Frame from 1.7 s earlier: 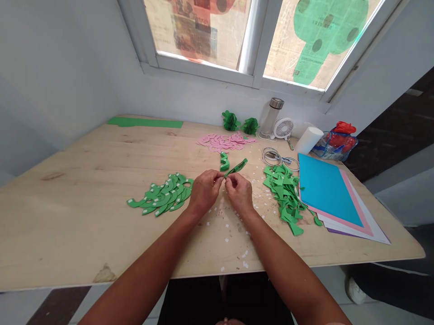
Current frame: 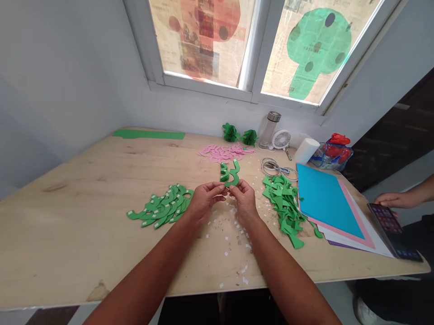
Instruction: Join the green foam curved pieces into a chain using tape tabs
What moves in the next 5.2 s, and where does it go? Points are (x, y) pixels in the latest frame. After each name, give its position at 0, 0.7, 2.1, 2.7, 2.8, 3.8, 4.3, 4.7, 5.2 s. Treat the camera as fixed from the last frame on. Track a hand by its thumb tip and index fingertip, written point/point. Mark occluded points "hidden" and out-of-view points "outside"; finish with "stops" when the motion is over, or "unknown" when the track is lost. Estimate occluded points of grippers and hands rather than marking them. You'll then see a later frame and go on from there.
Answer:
green foam curved piece: (233, 174) (232, 177) (221, 181) (218, 187) (216, 188) (222, 197) (226, 193) (226, 186) (226, 187)
left hand: (227, 187)/(226, 187) (227, 186)/(225, 189) (221, 184)/(218, 184) (218, 180)/(217, 180) (217, 180)/(215, 181) (225, 187)/(224, 186) (228, 189)/(228, 188) (223, 187)/(225, 186) (224, 185)/(225, 185)
right hand: (230, 186)/(231, 187) (229, 188)/(230, 189) (222, 192)/(221, 192) (221, 193)/(221, 195) (220, 193)/(220, 195) (225, 188)/(224, 191) (230, 184)/(229, 187) (226, 190)/(225, 191) (223, 190)/(224, 187)

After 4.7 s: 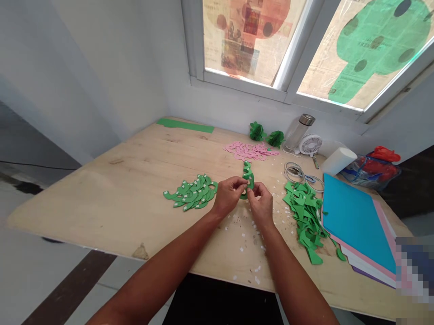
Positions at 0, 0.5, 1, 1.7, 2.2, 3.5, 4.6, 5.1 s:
green foam curved piece: (186, 200) (186, 200) (186, 200) (187, 199) (187, 198) (245, 194) stops
left hand: (246, 187)/(249, 186) (247, 185)/(248, 184) (248, 185)/(248, 184) (224, 179)/(226, 180) (184, 195)/(181, 195) (246, 190)/(245, 189) (245, 187)/(241, 190) (244, 187)/(241, 190)

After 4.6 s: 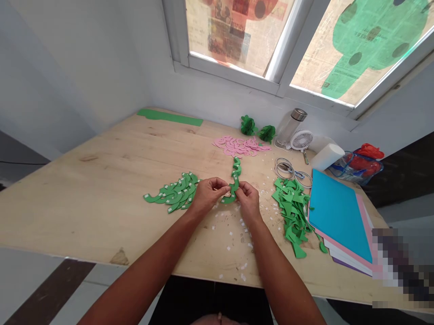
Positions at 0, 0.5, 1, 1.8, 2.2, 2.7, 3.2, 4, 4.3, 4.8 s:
right hand: (234, 188)/(232, 187) (234, 189)/(231, 187) (233, 189)/(230, 187) (233, 189)/(230, 187) (232, 190)/(230, 188) (237, 186)/(234, 187) (229, 185)/(236, 175) (233, 187)/(230, 188) stops

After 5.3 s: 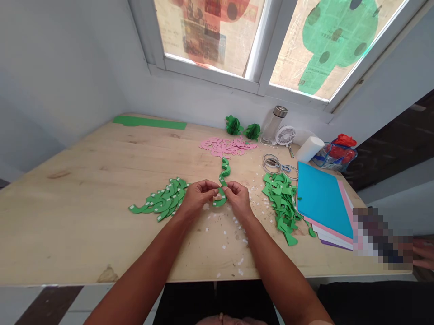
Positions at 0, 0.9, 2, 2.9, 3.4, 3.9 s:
right hand: (222, 188)/(221, 190) (227, 184)/(222, 191) (249, 169)/(244, 164) (411, 254)/(415, 243) (392, 244)/(394, 229) (410, 246)/(414, 233)

